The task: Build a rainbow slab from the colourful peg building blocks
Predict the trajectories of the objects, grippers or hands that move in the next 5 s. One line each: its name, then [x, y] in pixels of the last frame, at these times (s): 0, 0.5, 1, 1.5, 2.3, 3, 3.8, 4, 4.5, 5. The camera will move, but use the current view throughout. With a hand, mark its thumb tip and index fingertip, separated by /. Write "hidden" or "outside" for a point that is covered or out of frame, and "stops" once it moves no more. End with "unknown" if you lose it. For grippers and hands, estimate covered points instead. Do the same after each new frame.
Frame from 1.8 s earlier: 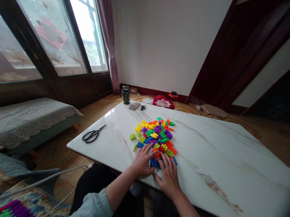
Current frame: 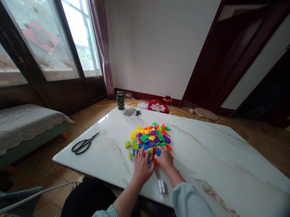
white peg block: [161, 186] [161, 186] [163, 184] [150, 168] stops
left hand: [152, 162]/[150, 151] [151, 162]/[150, 151] [152, 164]/[152, 153] [150, 169]/[150, 152] [149, 170]/[150, 152] stops
right hand: [157, 155]/[156, 149] [161, 147]/[165, 140] [160, 182]/[158, 177] [165, 152]/[162, 148] [166, 147]/[164, 145] [160, 145]/[155, 135] [155, 136]/[156, 133] [159, 139]/[159, 132] [172, 170]/[170, 158] [164, 162]/[164, 152]

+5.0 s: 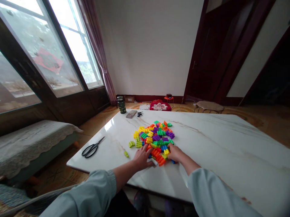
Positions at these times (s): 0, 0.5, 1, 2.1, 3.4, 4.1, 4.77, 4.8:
green peg block: [169, 125] [169, 125] [164, 124] [154, 122] hidden hidden hidden hidden
orange peg block: hidden hidden hidden hidden [166, 143] [160, 134] [178, 138] [177, 138]
left hand: [152, 164]/[153, 149] [153, 144]/[157, 135] [158, 153]/[161, 140] [156, 152]/[158, 141] [158, 132]/[156, 132] [158, 136]/[159, 133] [151, 179]/[161, 151] [150, 181]/[160, 152]
right hand: [168, 157]/[167, 148] [163, 138]/[161, 133] [162, 129]/[163, 123] [155, 123]/[153, 121] [164, 137]/[165, 137] [160, 134]/[162, 133] [177, 138]/[178, 139] [176, 137]/[177, 138]

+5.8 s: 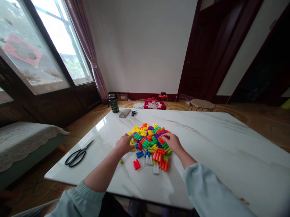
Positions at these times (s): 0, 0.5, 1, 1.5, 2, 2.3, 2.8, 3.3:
left hand: [135, 147]/[134, 137] [132, 154]/[133, 141] [141, 140]/[142, 134] [142, 142]/[144, 136] [151, 143]/[153, 136] [148, 167]/[152, 155] [150, 160]/[152, 158] [153, 139]/[150, 146]
right hand: [161, 137]/[161, 137] [162, 155]/[165, 141] [162, 154]/[162, 140] [163, 162]/[163, 151] [163, 147]/[159, 138] [162, 162]/[163, 156] [157, 165]/[157, 159] [160, 143]/[154, 136]

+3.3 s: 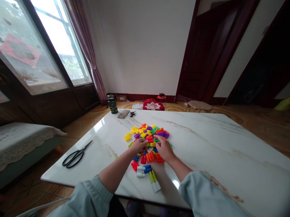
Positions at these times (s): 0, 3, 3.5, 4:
right hand: [158, 143]/[152, 136] [166, 141]/[163, 140] [169, 140]/[166, 135] [159, 140]/[157, 134]

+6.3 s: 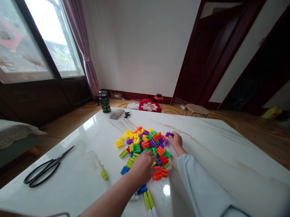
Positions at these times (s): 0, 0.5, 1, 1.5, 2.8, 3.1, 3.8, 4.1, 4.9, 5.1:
purple peg block: hidden hidden [152, 142] [147, 147] [174, 136] stops
left hand: [155, 170]/[159, 164] [152, 168]/[156, 162] [149, 165]/[153, 161] [146, 149]/[148, 145] [151, 159]/[154, 157] [151, 160]/[153, 158] [149, 167]/[152, 162] [150, 167]/[152, 163] [150, 168]/[150, 164] [150, 166]/[151, 162]
right hand: [170, 136]/[170, 135] [153, 142]/[154, 141] [151, 147]/[150, 139] [146, 152]/[146, 148] [177, 135]/[176, 134] [170, 135]/[168, 132] [146, 137]/[146, 137] [141, 135]/[145, 131] [141, 136]/[142, 131] [147, 134]/[147, 131]

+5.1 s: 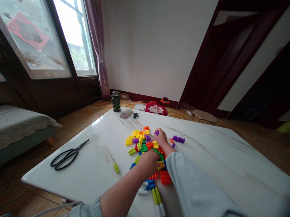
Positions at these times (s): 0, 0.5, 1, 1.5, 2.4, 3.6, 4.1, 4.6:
purple peg block: [156, 133] [168, 143] [163, 147] [167, 148] [174, 141] [174, 147] stops
left hand: [158, 165]/[159, 162] [158, 141]/[159, 143] [161, 149]/[160, 146] [165, 149]/[161, 146] [159, 145]/[156, 142] [163, 147]/[160, 144] [165, 149]/[163, 146] [166, 149]/[163, 146]
right hand: [155, 135]/[155, 132] [164, 144]/[165, 140] [162, 149]/[162, 147] [163, 151]/[164, 144] [172, 141]/[172, 141] [179, 140]/[179, 138] [180, 137]/[180, 135] [181, 142]/[183, 140]

